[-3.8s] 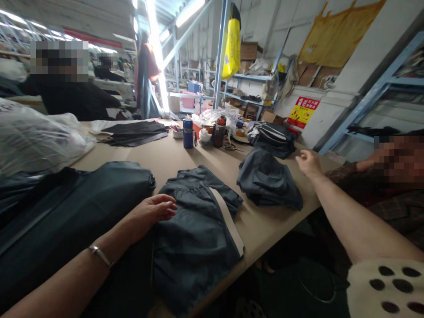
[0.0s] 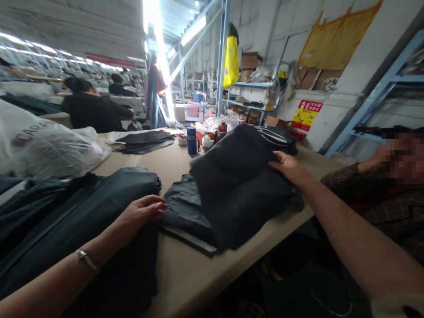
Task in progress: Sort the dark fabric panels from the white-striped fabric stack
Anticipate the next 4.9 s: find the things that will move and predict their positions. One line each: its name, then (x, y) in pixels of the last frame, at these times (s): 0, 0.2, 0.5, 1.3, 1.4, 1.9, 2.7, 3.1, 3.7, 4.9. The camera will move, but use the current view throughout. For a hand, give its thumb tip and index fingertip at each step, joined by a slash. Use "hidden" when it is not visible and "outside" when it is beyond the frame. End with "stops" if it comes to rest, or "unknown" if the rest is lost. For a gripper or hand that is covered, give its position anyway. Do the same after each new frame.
dark fabric panel with pale band: (238, 185) (252, 181) (267, 175) (267, 175) (267, 175) (267, 175) (267, 175) (267, 175) (267, 175) hidden
dark fabric panel with pale band: (185, 212) (185, 212) (185, 212) (199, 209) (202, 210) (211, 213) (204, 234) (212, 247) (232, 251) hidden
left hand: (171, 204)/(171, 202) (168, 212)/(168, 214) (167, 211)/(168, 213) (175, 220)/(175, 222) (178, 227)/(176, 228) (197, 219)/(197, 220) (195, 285)/(210, 274) (174, 224)/(177, 228) (191, 198)/(188, 203) (171, 207)/(170, 206)

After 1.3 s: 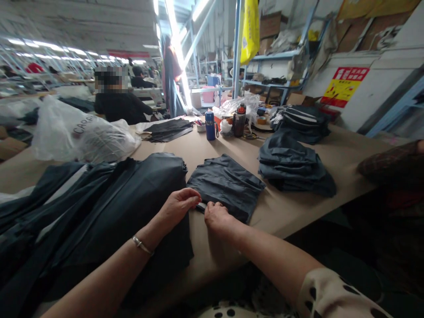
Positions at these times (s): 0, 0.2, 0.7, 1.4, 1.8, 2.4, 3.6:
dark fabric panel with pale band: (225, 187) (228, 188) (239, 190) (244, 203) (250, 217) hidden hidden
left hand: (202, 198)/(201, 199) (205, 203)/(203, 205) (222, 198)/(221, 199) (230, 251)/(242, 244) (203, 200)/(207, 203) (217, 177)/(215, 181) (197, 186)/(196, 185)
right hand: (211, 219)/(207, 212) (212, 210)/(210, 208) (226, 209)/(235, 212) (256, 197)/(245, 198) (256, 252)/(267, 254) (261, 207)/(263, 211) unknown

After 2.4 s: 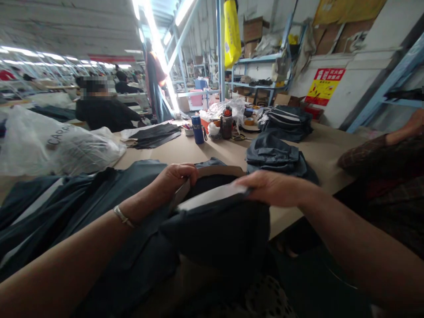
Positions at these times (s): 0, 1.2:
left hand: (197, 183)/(194, 188) (181, 193)/(181, 193)

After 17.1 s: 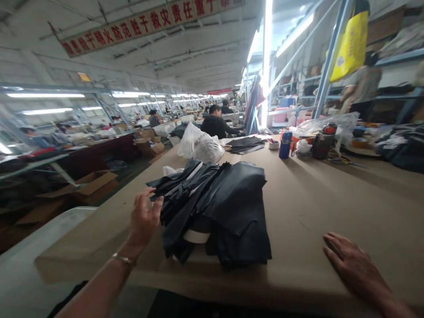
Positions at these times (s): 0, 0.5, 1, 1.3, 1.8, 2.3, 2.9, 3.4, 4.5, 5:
large stack of white-striped dark fabric: (213, 210) (213, 210) (213, 210) (211, 206) (220, 209) (225, 208) (237, 208) (228, 204) (227, 209) (234, 208)
right hand: (325, 249)/(322, 238) (321, 240)/(318, 231) (315, 234)/(315, 231) (255, 206)/(257, 204) (255, 211)/(254, 214) (260, 215)/(260, 216) (283, 212)/(282, 208) (195, 186)/(196, 185) (217, 195)/(214, 194) (283, 204)/(292, 200)

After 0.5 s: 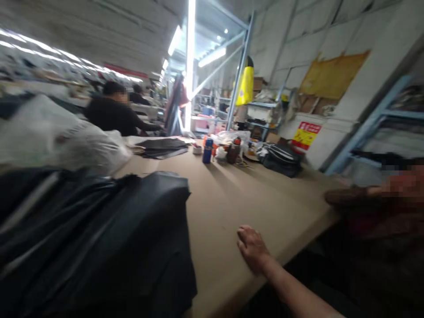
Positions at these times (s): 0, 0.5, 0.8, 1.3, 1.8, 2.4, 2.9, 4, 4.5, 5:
large stack of white-striped dark fabric: (99, 238) (99, 238) (96, 274) (125, 269) (140, 260) (163, 247) (149, 255) (148, 263) (151, 256) (192, 243)
right hand: (240, 244)/(238, 235) (237, 241)/(236, 236) (179, 237)/(182, 229) (180, 243)/(178, 245) (186, 247)/(185, 246) (210, 231)/(209, 224) (30, 250)/(38, 243) (108, 244)/(101, 242) (210, 222)/(218, 212) (238, 224)/(236, 217)

